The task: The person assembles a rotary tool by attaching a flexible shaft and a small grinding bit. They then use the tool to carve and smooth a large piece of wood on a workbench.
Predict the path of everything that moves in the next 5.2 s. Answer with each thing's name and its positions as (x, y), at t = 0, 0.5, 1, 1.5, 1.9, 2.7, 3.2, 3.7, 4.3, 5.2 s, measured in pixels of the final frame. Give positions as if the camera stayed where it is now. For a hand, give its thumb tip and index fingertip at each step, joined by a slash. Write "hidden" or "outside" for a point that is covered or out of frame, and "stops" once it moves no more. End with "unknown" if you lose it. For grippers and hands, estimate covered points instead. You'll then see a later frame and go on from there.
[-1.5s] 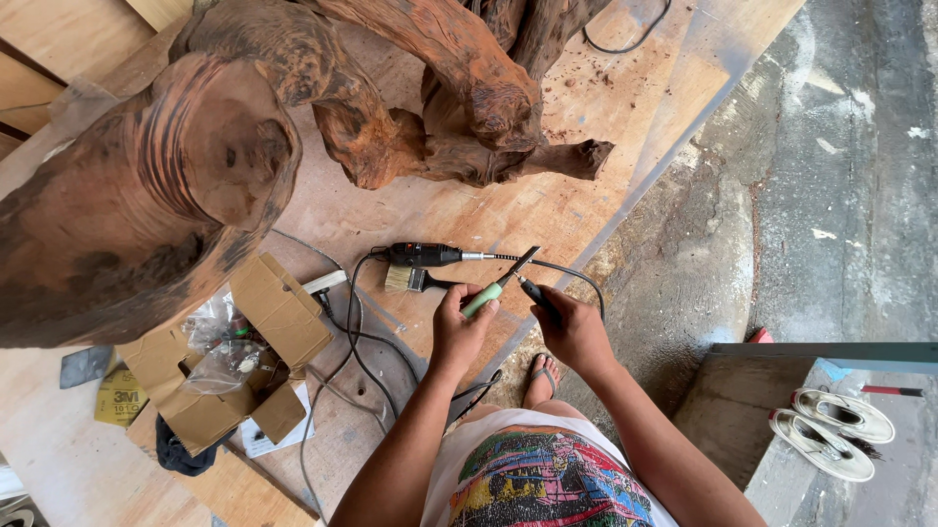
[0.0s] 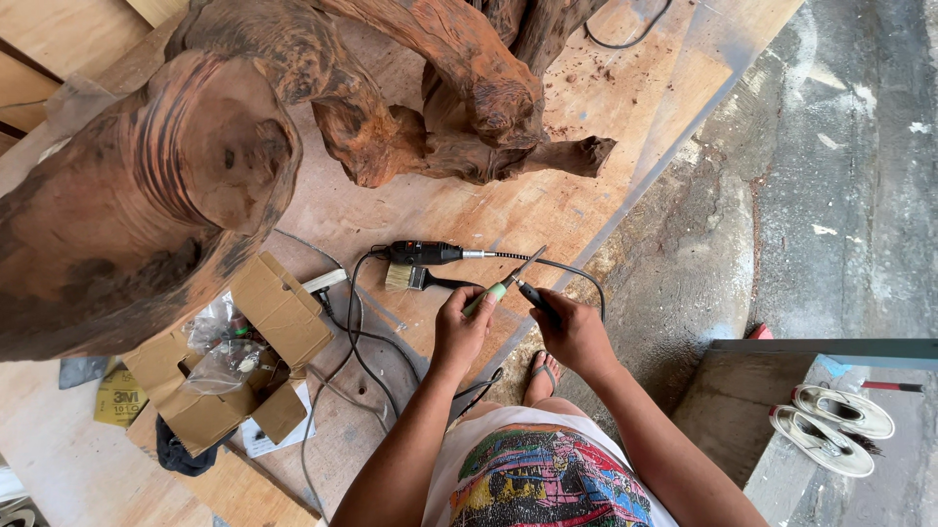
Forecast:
left hand: (494, 294)/(488, 296) (488, 289)/(483, 290) (488, 287)/(489, 291) (489, 283)/(491, 291) (486, 283)/(491, 295) (486, 281)/(490, 299) (483, 281)/(489, 299) stops

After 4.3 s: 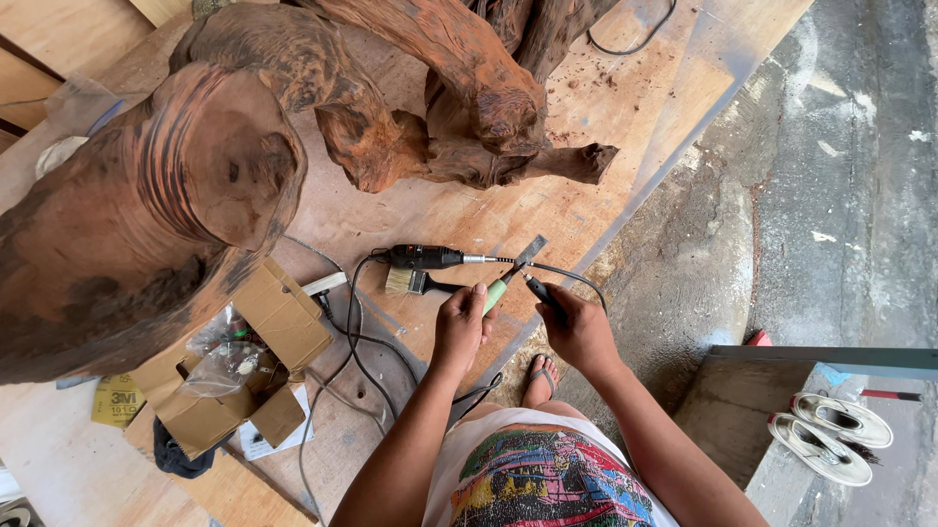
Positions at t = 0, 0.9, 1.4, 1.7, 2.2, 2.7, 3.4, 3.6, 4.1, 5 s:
left hand: (481, 284)/(489, 304) (479, 285)/(490, 309) (479, 284)/(489, 309) (475, 282)/(487, 308) (492, 289)/(491, 301) (494, 293)/(493, 306) (499, 298)/(495, 305) (496, 297)/(493, 302) (495, 299)/(492, 301) (489, 293)/(509, 313)

